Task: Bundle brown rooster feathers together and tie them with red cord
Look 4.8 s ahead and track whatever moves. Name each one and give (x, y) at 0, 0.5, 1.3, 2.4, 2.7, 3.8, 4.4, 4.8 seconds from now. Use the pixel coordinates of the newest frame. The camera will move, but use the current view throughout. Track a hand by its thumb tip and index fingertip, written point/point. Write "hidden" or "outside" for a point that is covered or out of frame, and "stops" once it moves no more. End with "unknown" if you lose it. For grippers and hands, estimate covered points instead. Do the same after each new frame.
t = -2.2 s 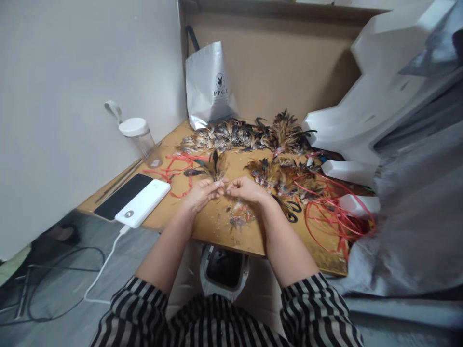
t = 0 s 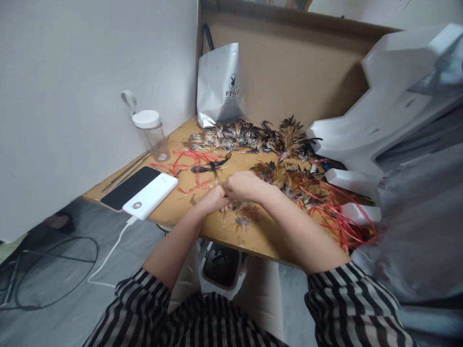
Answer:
small brown and black feather bundle: (229, 200) (227, 167) (247, 192) (243, 188) (235, 175) (231, 179) (227, 186) (230, 187)
short red cord: hidden (232, 183) (235, 191) (233, 191) (232, 191) (229, 191) (229, 196) (231, 197)
left hand: (234, 203)/(232, 207) (230, 181)/(229, 188) (236, 196)/(234, 203) (239, 207)/(235, 213) (233, 192)/(228, 199) (226, 185)/(225, 192) (231, 192)/(229, 197) (232, 200)/(231, 197)
right hand: (230, 193)/(232, 195) (235, 182)/(236, 184) (238, 185)/(238, 188) (239, 196)/(238, 198) (234, 189)/(235, 189) (232, 189)/(234, 191) (231, 195)/(230, 198) (233, 196)/(234, 201)

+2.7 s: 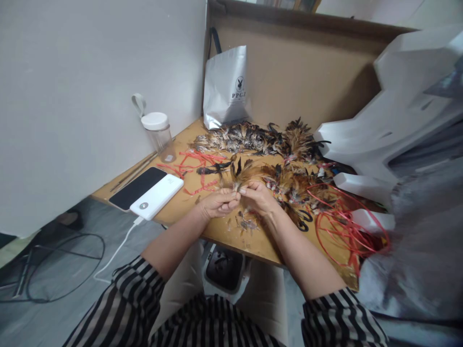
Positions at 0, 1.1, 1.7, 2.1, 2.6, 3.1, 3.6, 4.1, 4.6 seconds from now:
small brown and black feather bundle: (241, 177) (236, 182) (233, 189) (236, 189) (234, 187) (235, 192) stops
left hand: (239, 195)/(234, 202) (232, 188)/(230, 194) (236, 195)/(234, 200) (237, 202)/(236, 200) stops
right hand: (240, 192)/(240, 192) (237, 192)/(240, 194) (236, 197)/(235, 201) (238, 199)/(239, 203) (239, 198)/(236, 198) (239, 201)/(237, 202) stops

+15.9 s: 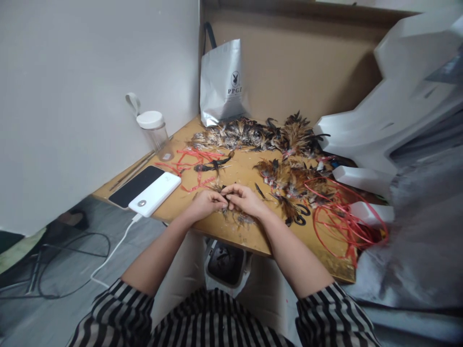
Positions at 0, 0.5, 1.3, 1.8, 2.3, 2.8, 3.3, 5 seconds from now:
left hand: (227, 206)/(228, 206) (225, 205)/(224, 204) (227, 201)/(225, 202) (226, 204)/(224, 202) (220, 206)/(222, 204) (216, 202)/(220, 201) (217, 202)/(219, 202) (210, 206)/(212, 207)
right hand: (227, 197)/(223, 193) (227, 204)/(222, 200) (227, 203)/(227, 206) (225, 208)/(225, 208) (227, 202)/(223, 202) (224, 200)/(219, 200) (223, 200)/(219, 201) (228, 199)/(224, 202)

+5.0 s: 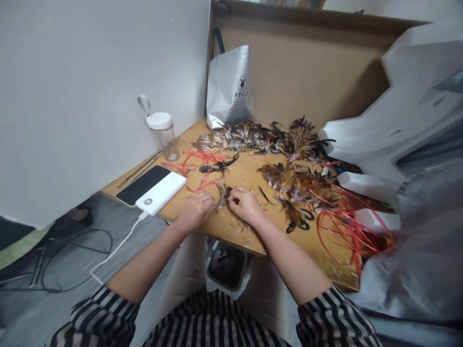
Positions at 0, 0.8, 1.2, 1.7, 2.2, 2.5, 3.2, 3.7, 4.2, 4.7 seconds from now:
small brown and black feather bundle: (224, 195) (224, 193) (230, 193) (251, 157) (246, 161) (245, 161) (247, 161) (254, 166) (251, 171) (248, 171)
brown feather bunch: (293, 213) (293, 213) (293, 213) (300, 198) (296, 186) (301, 186) hidden hidden hidden hidden
left hand: (215, 206)/(217, 207) (219, 204)/(214, 205) (221, 203)/(218, 207) (250, 173)/(248, 176) (244, 176)/(243, 178) (245, 177)/(244, 177) (245, 176)/(244, 176) (249, 181)/(248, 181) (248, 181)/(246, 179) (245, 179)/(244, 182)
right hand: (232, 201)/(229, 203) (235, 200)/(232, 202) (249, 194)/(246, 189) (292, 204)/(288, 205) (292, 191)/(286, 189) (306, 196)/(294, 190) (250, 171)/(249, 173) (253, 175)/(256, 178) (249, 180)/(252, 183) (250, 182)/(252, 184)

